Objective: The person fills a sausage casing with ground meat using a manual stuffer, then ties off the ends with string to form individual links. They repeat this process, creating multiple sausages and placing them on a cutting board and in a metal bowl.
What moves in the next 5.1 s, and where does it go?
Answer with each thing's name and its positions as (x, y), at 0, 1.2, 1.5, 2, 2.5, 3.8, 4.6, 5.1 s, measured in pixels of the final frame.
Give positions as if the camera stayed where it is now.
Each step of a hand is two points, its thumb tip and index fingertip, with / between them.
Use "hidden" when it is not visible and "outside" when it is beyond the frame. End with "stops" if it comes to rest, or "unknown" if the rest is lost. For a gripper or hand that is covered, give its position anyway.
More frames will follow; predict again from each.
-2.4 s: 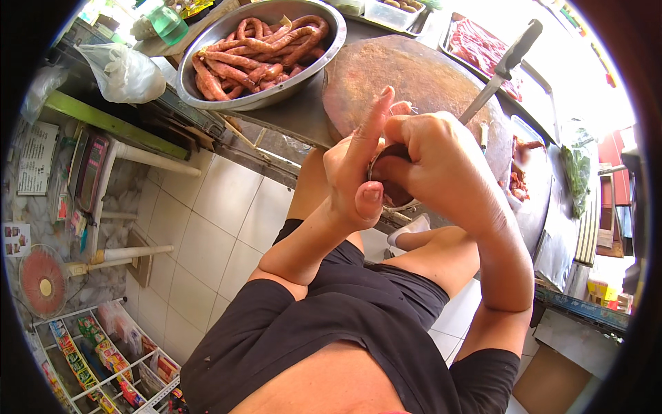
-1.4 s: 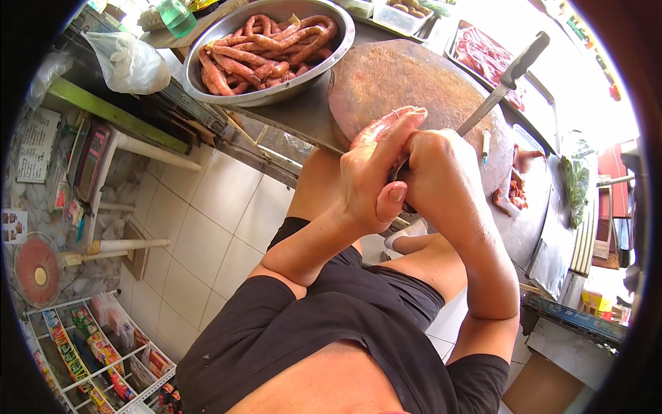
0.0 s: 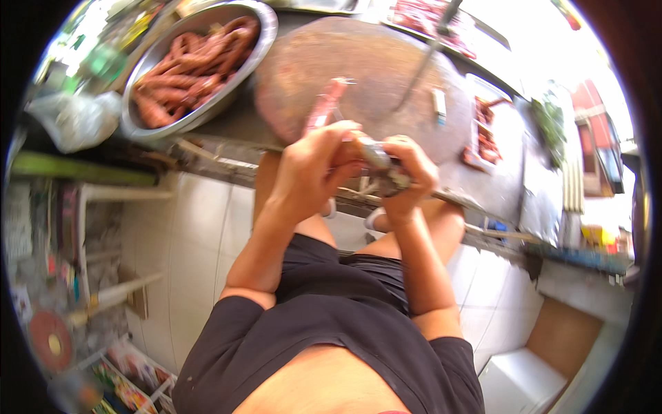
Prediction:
stuffed sausage link: (323, 119) (328, 125) (332, 134) (335, 137) (339, 135) (264, 162) (268, 161) (268, 171)
metal stuffing funnel: (383, 168) (473, 147) (483, 149) stops
white string: hidden (351, 127) (351, 127) (351, 127) (351, 127) (325, 116) (360, 166) (380, 176)
left hand: (360, 163)/(352, 127) (365, 168)/(364, 152) (372, 181)/(364, 167) (372, 192)/(366, 182) (371, 192)/(364, 180) (173, 202)/(212, 159) (144, 146)/(204, 129) (151, 141)/(209, 135)
right hand: (374, 154)/(379, 146) (464, 152)/(464, 124) (383, 183)/(377, 143) (383, 198)/(384, 195) (402, 198)/(406, 217) (333, 120)/(332, 117) (366, 147)/(362, 139) (334, 197)/(324, 171)

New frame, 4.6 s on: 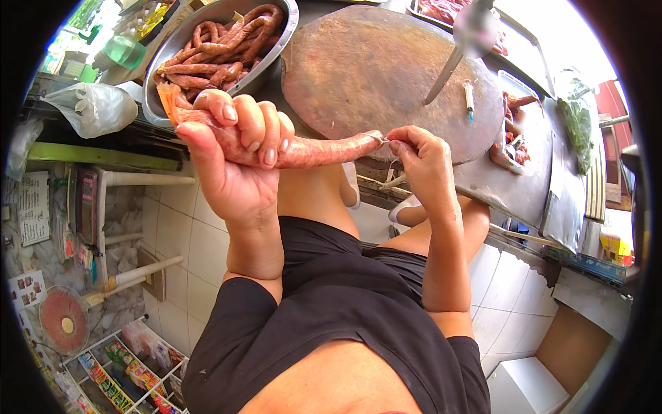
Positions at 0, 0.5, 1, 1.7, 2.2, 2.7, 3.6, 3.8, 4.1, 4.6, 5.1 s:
stuffed sausage link: (295, 152) (289, 165) (266, 105) (357, 110) (362, 115) stops
white string: (391, 160) (411, 172) (432, 185) (496, 182) (483, 181) (457, 162) (457, 157) (448, 156) (434, 152) (436, 69) (524, 199)
left hand: (161, 137)/(227, 118) (168, 132)/(233, 125) (124, 65)/(193, 49) (432, 156)/(430, 130) (461, 182)/(453, 160) (414, 122)/(413, 120) (369, 94)/(376, 89) (388, 108)/(394, 102) (395, 113)/(401, 108) (355, 41)/(358, 39) (434, 127)/(439, 128)
right hand: (396, 140)/(392, 132) (361, 191)/(353, 163) (424, 167)/(416, 162) (538, 176)/(476, 142) (521, 168)/(453, 141) (461, 180)/(447, 167) (482, 177)/(479, 173) (473, 175)/(471, 158) (414, 166)/(411, 143) (477, 91)/(475, 89) (549, 167)/(548, 162)

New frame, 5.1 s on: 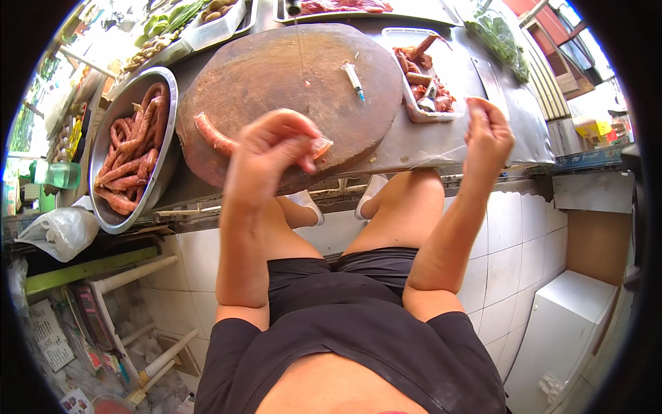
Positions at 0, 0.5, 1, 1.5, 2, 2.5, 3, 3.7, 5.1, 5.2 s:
white string: (424, 162) (489, 127) (465, 116) (442, 122) (366, 181) (359, 179) (353, 177) (342, 186) (329, 182) (334, 186)
left hand: (309, 137)/(313, 134) (420, 140)/(421, 144) (338, 210)/(336, 208) (334, 194)/(328, 191) (368, 190)/(368, 182) (323, 169)/(339, 164) (324, 162)/(343, 182) (340, 192)/(341, 173) (330, 194)/(336, 174) (332, 195)/(331, 168)
right hand: (470, 99)/(467, 94) (505, 136)/(503, 132) (482, 125)/(480, 117) (453, 127)/(450, 121) (375, 177)/(371, 172) (343, 184)/(338, 178) (359, 167)/(358, 166) (340, 195)/(356, 197) (338, 185)/(343, 182) (342, 180)/(346, 178)

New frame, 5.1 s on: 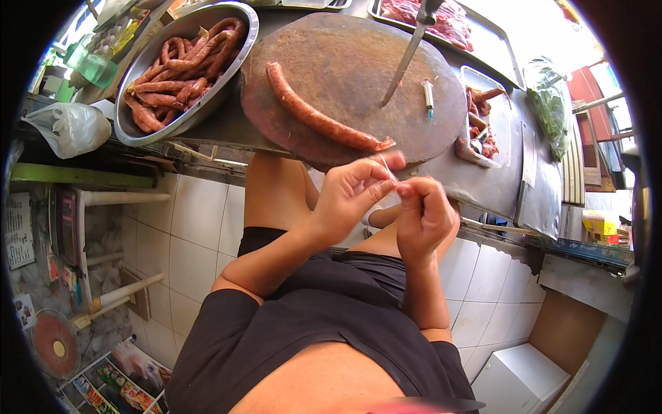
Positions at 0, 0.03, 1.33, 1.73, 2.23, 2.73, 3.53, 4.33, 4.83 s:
stuffed sausage link: (319, 122) (319, 122) (318, 144) (313, 134) (314, 137) (312, 131) (306, 129) stops
white string: (391, 176) (393, 181) (385, 149) (366, 180) (363, 183) (392, 176) hidden (412, 163) (402, 168)
left hand: (390, 186)/(399, 171) (391, 188)/(398, 165) (396, 157)/(390, 126) (365, 161)/(380, 154) (376, 155)/(391, 158) (390, 172)/(397, 179) (379, 142)/(384, 151) (366, 165)/(355, 184) (374, 140)/(359, 158)
right hand: (397, 182)/(403, 181) (400, 179)/(405, 179) (387, 159)/(389, 157) (391, 160)/(398, 158) (390, 157)/(387, 134) (399, 162)/(398, 153) (344, 197)/(341, 174) (491, 127)/(485, 126) (473, 123)/(463, 122)

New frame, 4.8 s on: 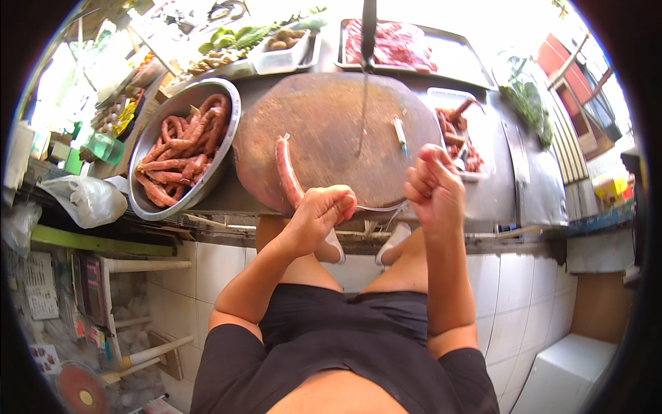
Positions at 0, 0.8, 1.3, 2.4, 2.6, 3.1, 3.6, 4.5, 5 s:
stuffed sausage link: (293, 191) (294, 152) (300, 155) stops
white string: (381, 209) (378, 151) (378, 180) (381, 222) (372, 197) (369, 210) (370, 206) (379, 223) (351, 229)
left hand: (350, 191)/(341, 210) (349, 153)/(346, 126) (340, 207)/(356, 223) (376, 216)/(384, 223) (377, 211)/(380, 196) (370, 204)/(371, 194) (364, 206)/(365, 208) (296, 159)/(287, 154) (282, 153)/(266, 142)
right hand: (438, 147)/(429, 150) (400, 147)/(401, 146) (428, 163)/(416, 170) (378, 197)/(380, 195) (379, 202)/(382, 201) (378, 208)/(380, 210) (377, 205)/(377, 198) (376, 227)/(359, 203) (357, 227)/(339, 201)

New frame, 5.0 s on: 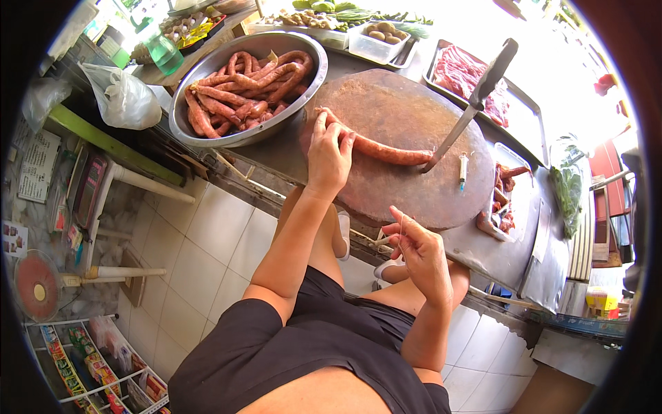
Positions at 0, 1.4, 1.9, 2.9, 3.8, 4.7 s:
stuffed sausage link: (367, 147) (427, 219) (413, 236) (401, 263) (380, 249) (418, 222)
white string: (391, 236) (458, 233) (465, 244) (447, 250) (430, 237) (405, 224)
left hand: (350, 137)/(340, 119) (422, 191)/(438, 169) (422, 263)/(434, 228) (427, 245)/(425, 262) (413, 212)/(402, 243) (400, 220)/(408, 228)
right hand: (398, 237)/(391, 206) (442, 234)/(450, 190) (447, 247)/(459, 223) (440, 267)/(432, 226) (422, 243)/(418, 217) (398, 230)/(408, 211)

